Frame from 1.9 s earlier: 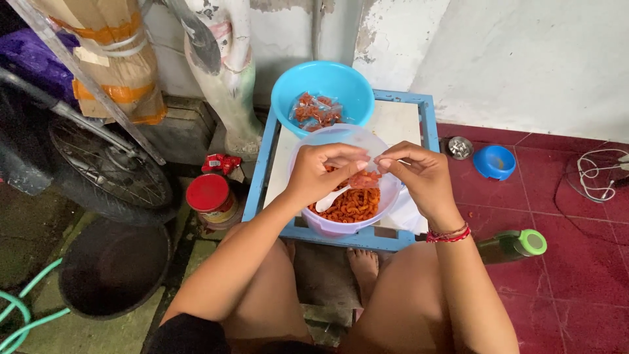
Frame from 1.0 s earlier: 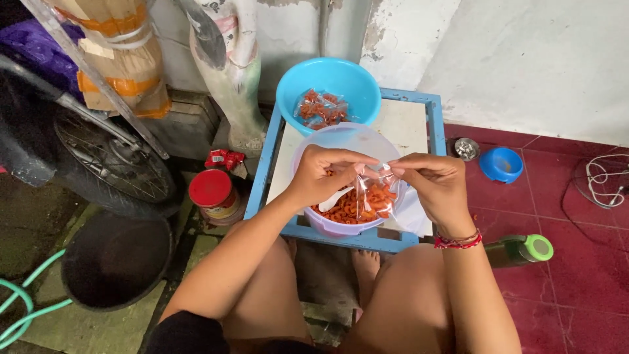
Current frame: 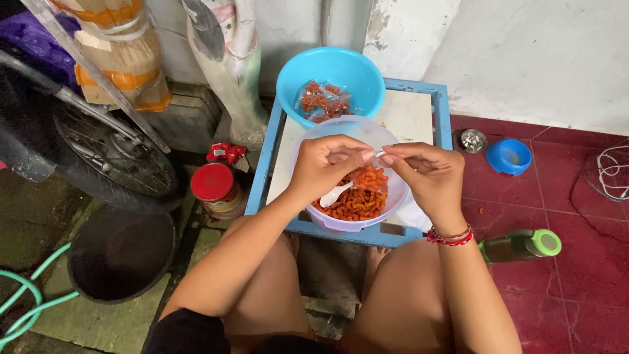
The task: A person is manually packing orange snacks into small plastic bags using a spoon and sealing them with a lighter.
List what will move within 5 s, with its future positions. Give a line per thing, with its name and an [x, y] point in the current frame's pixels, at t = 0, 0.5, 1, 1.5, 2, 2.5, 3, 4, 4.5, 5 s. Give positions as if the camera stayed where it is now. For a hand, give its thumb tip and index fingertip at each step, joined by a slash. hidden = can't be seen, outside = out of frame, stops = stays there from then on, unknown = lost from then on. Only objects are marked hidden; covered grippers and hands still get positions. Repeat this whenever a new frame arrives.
small clear plastic snack bag: [371, 175] [368, 179] [367, 183] [372, 182] [375, 184] [381, 183] [371, 180] [367, 176] [367, 179] [374, 178]
left hand: [367, 156]/[370, 147] [366, 157]/[369, 150] [359, 158]/[366, 153] [358, 160]/[368, 155] [356, 165]/[368, 153] [352, 165]/[362, 164] [368, 172]/[369, 155] [359, 159]/[363, 157] [361, 163]/[367, 162] [361, 161]/[370, 156]
right hand: [384, 157]/[387, 148] [374, 160]/[376, 151] [382, 162]/[377, 158] [390, 164]/[384, 155] [398, 167]/[392, 153] [399, 159]/[396, 158] [392, 161]/[382, 161] [382, 162]/[379, 142] [382, 162]/[382, 153] [390, 159]/[390, 153]

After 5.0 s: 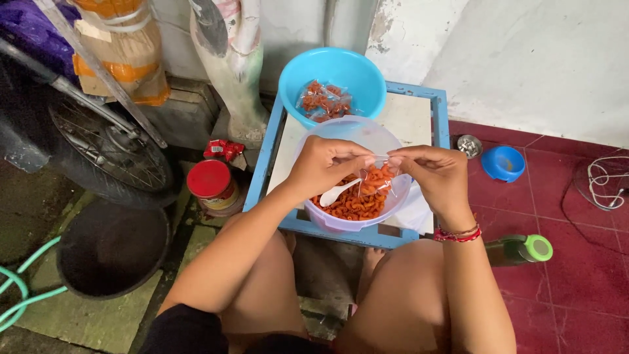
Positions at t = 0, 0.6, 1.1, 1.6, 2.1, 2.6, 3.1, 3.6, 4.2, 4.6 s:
small clear plastic snack bag: [377, 178] [381, 177] [376, 178] [377, 166] [379, 163] [375, 160] [363, 155] [358, 157] [360, 163] [365, 172]
metal stapler with blue tip: hidden hidden hidden hidden hidden hidden [407, 172] [427, 155] [460, 126] [404, 153]
left hand: [366, 160]/[375, 156] [358, 166]/[372, 154] [358, 169]/[372, 162] [367, 156]/[368, 147] [365, 149]/[370, 142] [361, 149]/[362, 143] [352, 147]/[351, 142] [346, 149]/[347, 144] [349, 154]/[352, 150] [364, 163]/[367, 163]
right hand: [394, 159]/[394, 153] [402, 164]/[402, 158] [397, 165]/[396, 161] [395, 157]/[399, 145] [394, 156]/[401, 143] [409, 143]/[414, 133] [398, 174]/[398, 160] [401, 175]/[409, 173] [438, 139]/[454, 129] [382, 174]/[400, 159]

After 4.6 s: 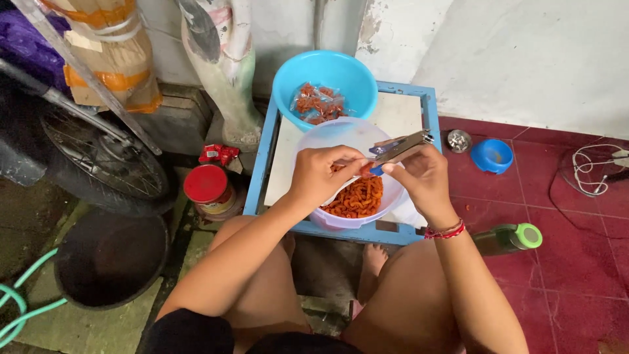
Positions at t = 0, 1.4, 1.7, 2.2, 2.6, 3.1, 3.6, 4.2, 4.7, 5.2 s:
small clear plastic snack bag: [364, 169] [354, 173] [351, 174] [350, 175] [350, 175] [353, 162] [354, 166] [353, 171] stops
metal stapler with blue tip: [400, 149] [387, 156] [385, 157] [386, 158] [387, 158] [411, 144] [400, 148] [391, 155] stops
left hand: [363, 160]/[366, 160] [375, 185]/[364, 170] [372, 187]/[360, 177] [370, 188]/[358, 180] [372, 192]/[361, 173] [354, 163]/[358, 149] [358, 157]/[355, 153] [360, 164]/[357, 162] [370, 182]/[363, 167] [369, 182]/[363, 170]
right hand: [379, 170]/[397, 156] [375, 176]/[384, 163] [372, 178]/[380, 161] [368, 177]/[378, 168] [371, 178]/[381, 169] [389, 161]/[405, 142] [380, 165]/[395, 148] [376, 171]/[386, 163] [379, 174]/[389, 164] [377, 176]/[384, 161]

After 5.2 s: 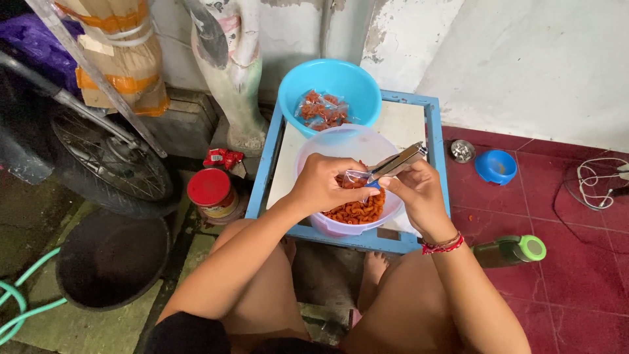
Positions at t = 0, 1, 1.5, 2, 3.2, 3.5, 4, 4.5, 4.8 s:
small clear plastic snack bag: [353, 180] [347, 157] [344, 157] [360, 159] [371, 172] [373, 172] [375, 176] stops
metal stapler with blue tip: [397, 163] [438, 133] hidden hidden hidden hidden hidden hidden hidden
left hand: [372, 191]/[367, 178] [356, 160]/[346, 168] [337, 142]/[348, 158] [347, 149]/[352, 160] [365, 163]/[357, 181] [367, 167]/[360, 179] [369, 170]/[366, 180] stops
right hand: [380, 184]/[388, 169] [425, 138]/[433, 135] [389, 180]/[398, 174] [418, 138]/[396, 149] [383, 160]/[371, 175] [383, 164]/[372, 179] [386, 167]/[373, 183] stops

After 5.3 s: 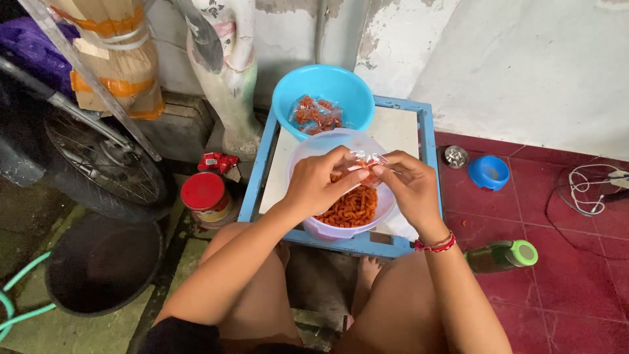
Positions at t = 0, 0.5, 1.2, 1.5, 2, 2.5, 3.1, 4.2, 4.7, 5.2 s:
small clear plastic snack bag: [367, 167] [326, 113] [331, 116] [326, 125] hidden hidden hidden hidden hidden hidden
small clear plastic snack bag: hidden hidden hidden hidden hidden [397, 218] [428, 170] [380, 171] [377, 170] [388, 173]
left hand: [364, 173]/[349, 166] [330, 118]/[329, 116] [333, 114]/[327, 109] [321, 111]/[314, 99] [333, 121]/[334, 108] [360, 188]/[364, 181] [372, 185]/[367, 140] [356, 168]/[358, 165] [362, 166]/[369, 152] [372, 186]/[388, 157]
right hand: [372, 169]/[374, 165] [405, 158]/[401, 150] [413, 188]/[408, 184] [406, 203]/[405, 206] [391, 231]/[403, 224] [393, 216]/[398, 215] [449, 159]/[436, 168] [394, 174]/[393, 165] [402, 166]/[375, 159] [394, 166]/[385, 166]

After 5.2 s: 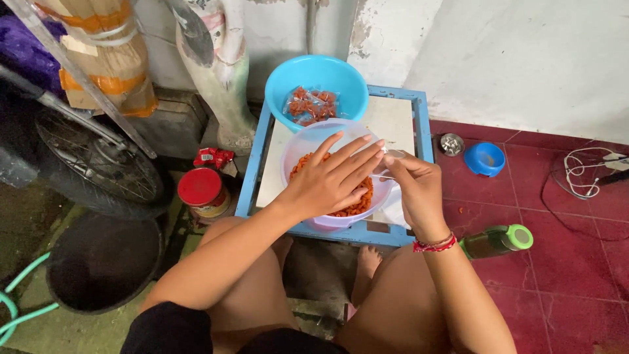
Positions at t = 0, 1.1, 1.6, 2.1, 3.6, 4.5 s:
small clear plastic snack bag: [384, 167] [365, 158] [370, 156] [353, 167] [311, 150] [317, 152]
white plastic spoon: [326, 201] [326, 201] [326, 201] [326, 201] [334, 167] [332, 202]
left hand: [368, 181]/[384, 152] [352, 161]/[360, 119] [349, 164]/[350, 163] [342, 169]/[352, 132] [325, 156]/[321, 145] [328, 161]/[327, 151]
right hand: [390, 161]/[381, 160] [375, 169]/[380, 149] [387, 165]/[388, 147] [358, 172]/[362, 152] [354, 157]/[353, 161] [341, 198]/[341, 203]

